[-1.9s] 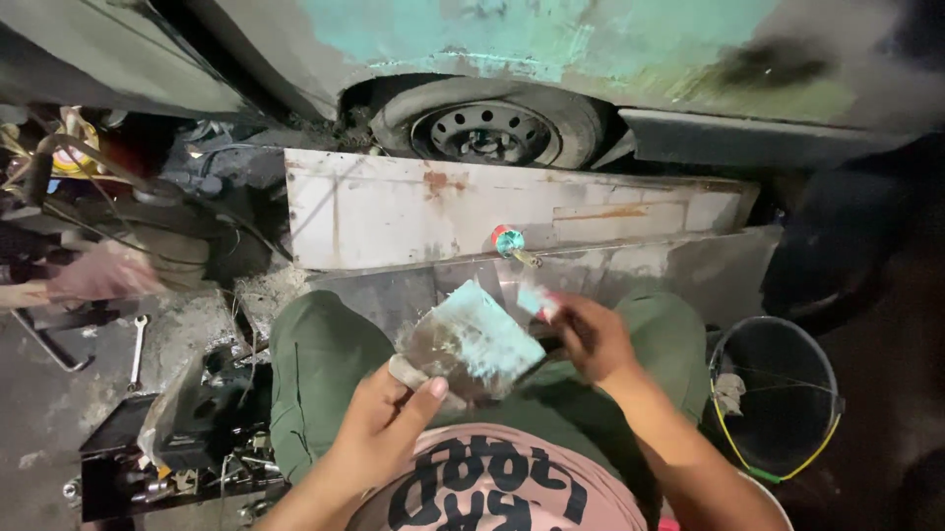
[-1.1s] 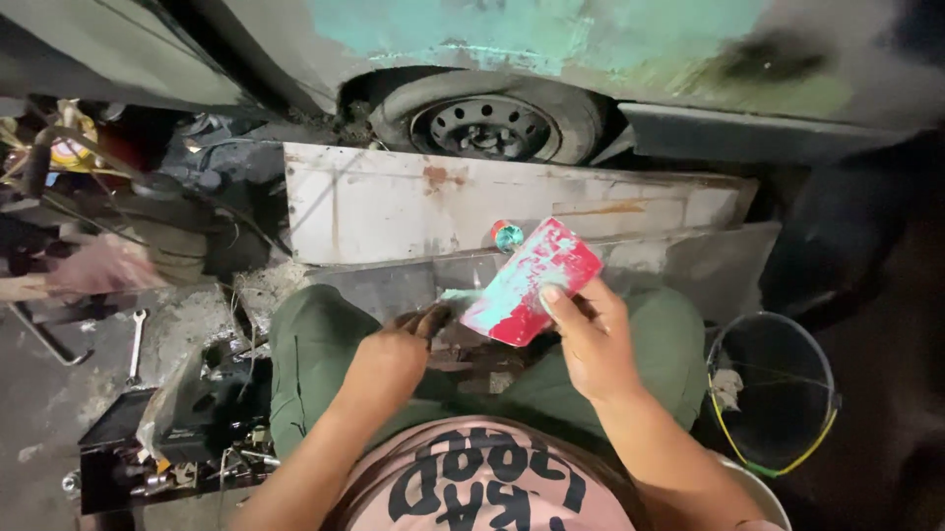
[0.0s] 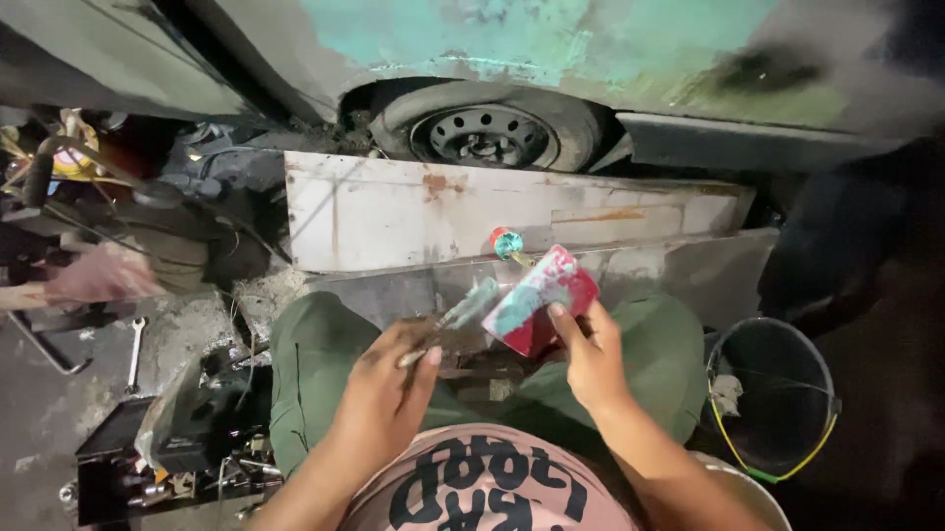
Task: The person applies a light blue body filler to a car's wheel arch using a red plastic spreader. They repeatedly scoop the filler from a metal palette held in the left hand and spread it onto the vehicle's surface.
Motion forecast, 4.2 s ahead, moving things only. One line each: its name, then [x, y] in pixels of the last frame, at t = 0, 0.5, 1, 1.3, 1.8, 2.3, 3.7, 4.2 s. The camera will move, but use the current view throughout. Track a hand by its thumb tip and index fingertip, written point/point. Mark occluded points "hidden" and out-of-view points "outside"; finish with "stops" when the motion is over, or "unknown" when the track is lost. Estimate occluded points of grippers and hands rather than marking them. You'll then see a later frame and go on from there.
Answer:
red plastic spreader: [540, 301] [536, 306] [564, 337] [535, 320] [547, 280] [556, 273] [548, 278] [576, 274]
metal palette scraper: [455, 320] [474, 310] [471, 331] [452, 330] [487, 310] [440, 307] [505, 315] [454, 288]
left hand: [434, 354]/[449, 334] [440, 349]/[459, 313] [439, 346]/[457, 320] [426, 352]/[437, 351] [436, 346]/[462, 304] [430, 316]/[433, 307] [440, 354]/[485, 318] [441, 328]/[439, 309]
right hand: [557, 309]/[552, 295] [558, 311]/[549, 291] [562, 348]/[558, 329] [560, 331]/[529, 317] [559, 290]/[556, 277] [563, 290]/[568, 270] [554, 294]/[548, 280] [586, 296]/[584, 276]

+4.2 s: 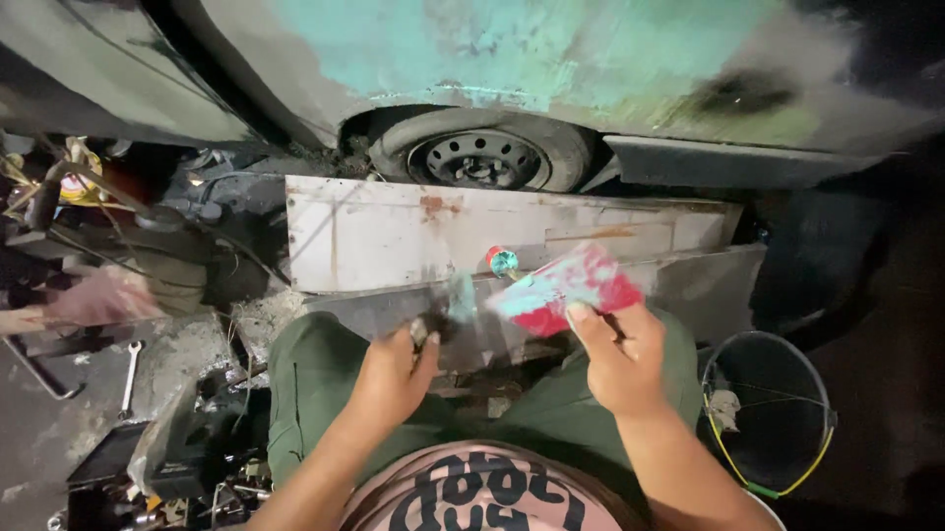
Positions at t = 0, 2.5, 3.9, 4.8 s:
red plastic spreader: [564, 291] [525, 288] [473, 168] outside
metal palette scraper: [447, 307] hidden [381, 306] [387, 126]
right hand: [574, 311]/[572, 292] [537, 289]/[537, 285] [474, 161]/[481, 164] outside

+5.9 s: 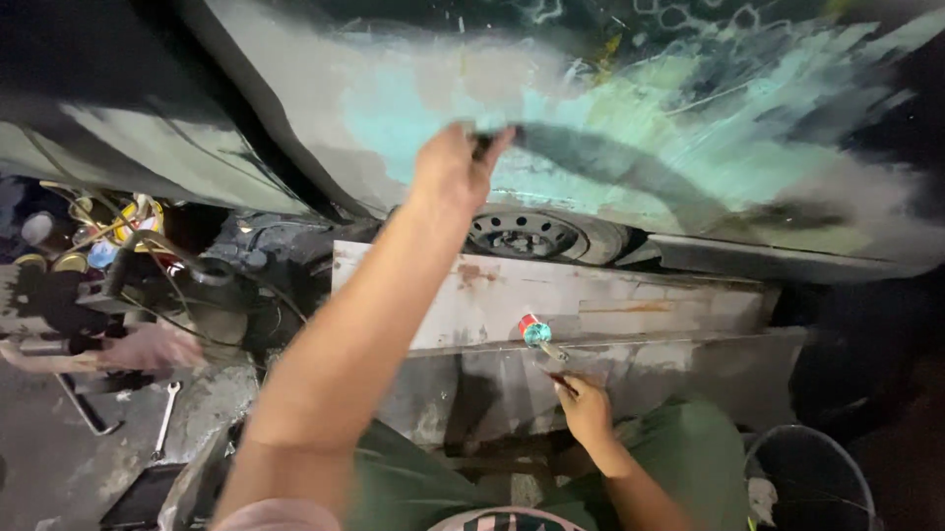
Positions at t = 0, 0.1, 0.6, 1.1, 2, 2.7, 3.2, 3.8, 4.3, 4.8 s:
red plastic spreader: [561, 383] [559, 363] [539, 188] [494, 175] [491, 135] [574, 93] [545, 262] [549, 369] [505, 131] [483, 181]
metal palette scraper: [484, 140] [487, 102] [438, 312] [433, 373] [433, 372] [434, 217] [437, 223] [452, 98] [432, 333] [420, 361]
left hand: [472, 134]/[477, 131] [466, 90]/[468, 87] [425, 323]/[438, 321] [430, 380]/[429, 403] [458, 365]/[442, 355] [430, 228]/[434, 228] [433, 227]/[436, 227] [427, 99]/[424, 98] [426, 336]/[437, 333] [414, 369]/[419, 368]
right hand: [561, 383]/[559, 373] [561, 374]/[561, 370] [552, 211]/[542, 190] [482, 189]/[466, 171] [514, 130]/[514, 139] [555, 100]/[540, 85] [544, 275]/[535, 264] [552, 364]/[553, 358] [518, 150]/[493, 129] [473, 197]/[455, 184]

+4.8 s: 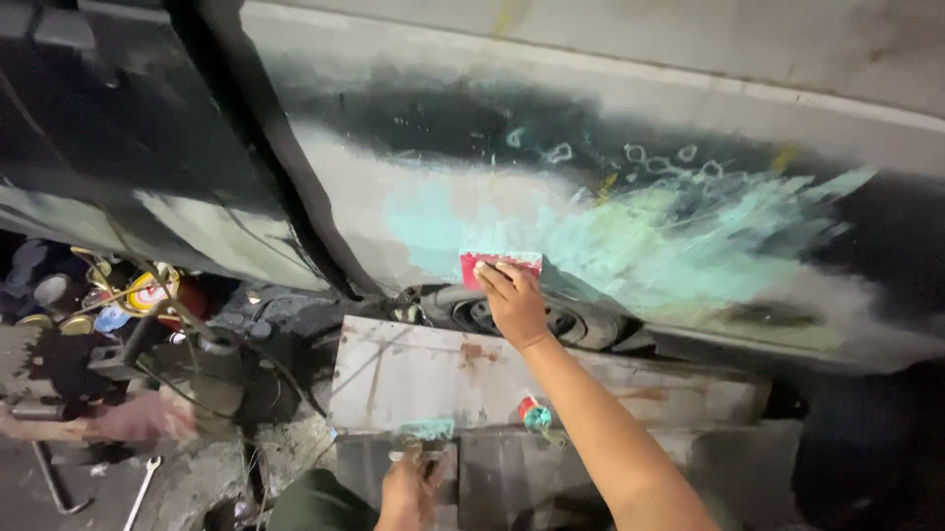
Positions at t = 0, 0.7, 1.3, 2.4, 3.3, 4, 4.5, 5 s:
red plastic spreader: [499, 270] [493, 264] [623, 190] [529, 473] [521, 254] [482, 288] [620, 139] [523, 260]
metal palette scraper: [424, 441] [423, 467] [435, 463] [512, 191] [431, 474] stops
left hand: [418, 449]/[422, 448] [444, 485]/[430, 479] [431, 468]/[440, 475] [484, 187]/[493, 180] [427, 482]/[432, 487] [443, 492]/[437, 489] [448, 498]/[432, 486] [446, 491]/[436, 481]
right hand: [489, 283]/[474, 271] [510, 265]/[507, 269] [630, 205]/[632, 190] [531, 473]/[529, 463] [512, 259]/[497, 243] [497, 286]/[502, 281] [640, 163]/[657, 151] [517, 276]/[497, 260]

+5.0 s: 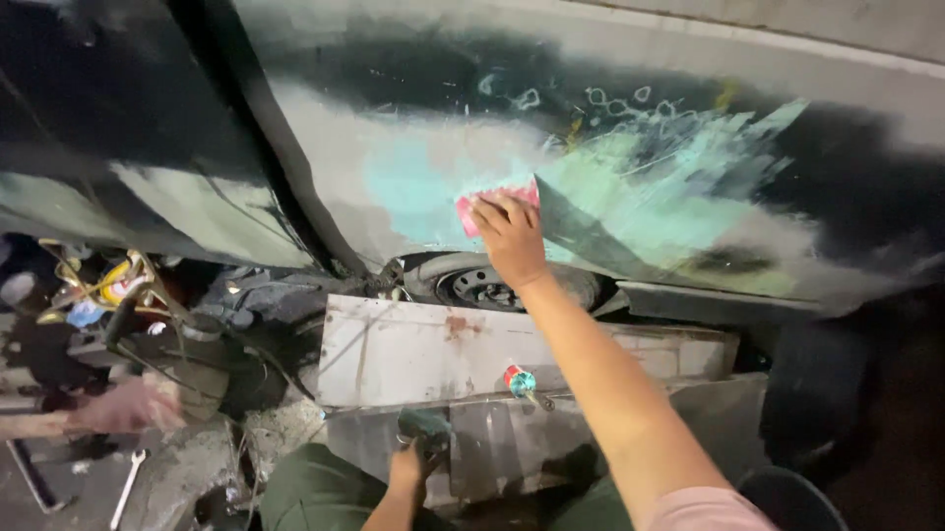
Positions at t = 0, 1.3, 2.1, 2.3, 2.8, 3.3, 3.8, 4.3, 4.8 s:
red plastic spreader: [496, 205] [558, 453] [556, 400] [560, 437] [584, 476] [585, 461] [553, 418] [584, 431] [589, 478]
metal palette scraper: [422, 432] [489, 445] [537, 442] [475, 418] [499, 467] [470, 469] [528, 444] [461, 429] [506, 481]
left hand: [436, 446]/[425, 438] [483, 478]/[497, 464] [488, 487]/[530, 442] [459, 455]/[479, 420] [485, 489]/[497, 479] [432, 529]/[445, 518] [473, 490]/[521, 446] [448, 482]/[444, 460] [476, 494]/[488, 470]
right hand: [492, 221]/[471, 205] [574, 484]/[558, 471] [562, 416]/[550, 401] [580, 429]/[579, 410] [595, 517]/[585, 495] [608, 476]/[584, 462] [577, 420]/[567, 398] [606, 421]/[604, 397] [608, 501]/[578, 481]

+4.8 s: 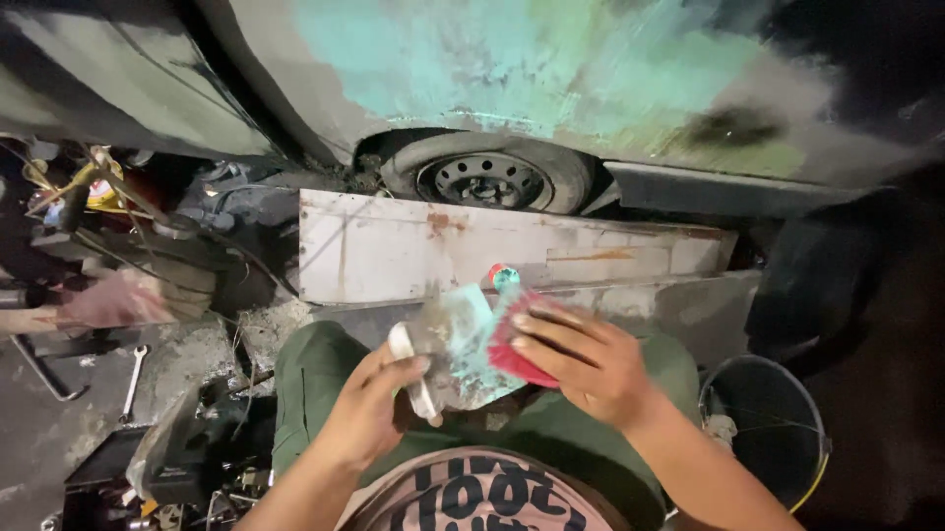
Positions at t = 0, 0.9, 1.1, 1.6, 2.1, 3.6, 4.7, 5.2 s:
red plastic spreader: [529, 338] [523, 305] [526, 305] [552, 342] [529, 359] [518, 321] [540, 358] [540, 341]
metal palette scraper: [456, 351] [476, 336] [454, 326] [476, 357] [462, 357] [474, 336] [467, 374] [470, 342]
left hand: [423, 361]/[440, 343] [437, 383]/[467, 331] [428, 367]/[442, 345] [437, 365]/[452, 363] [451, 376]/[464, 350] [437, 381]/[465, 331] [439, 380]/[456, 366] [451, 373]/[450, 369]
right hand: [546, 358]/[518, 342] [547, 300]/[540, 282] [558, 296]/[549, 274] [555, 353]/[549, 338] [554, 404]/[524, 369] [541, 318]/[531, 308] [570, 395]/[535, 377] [572, 340]/[564, 322]

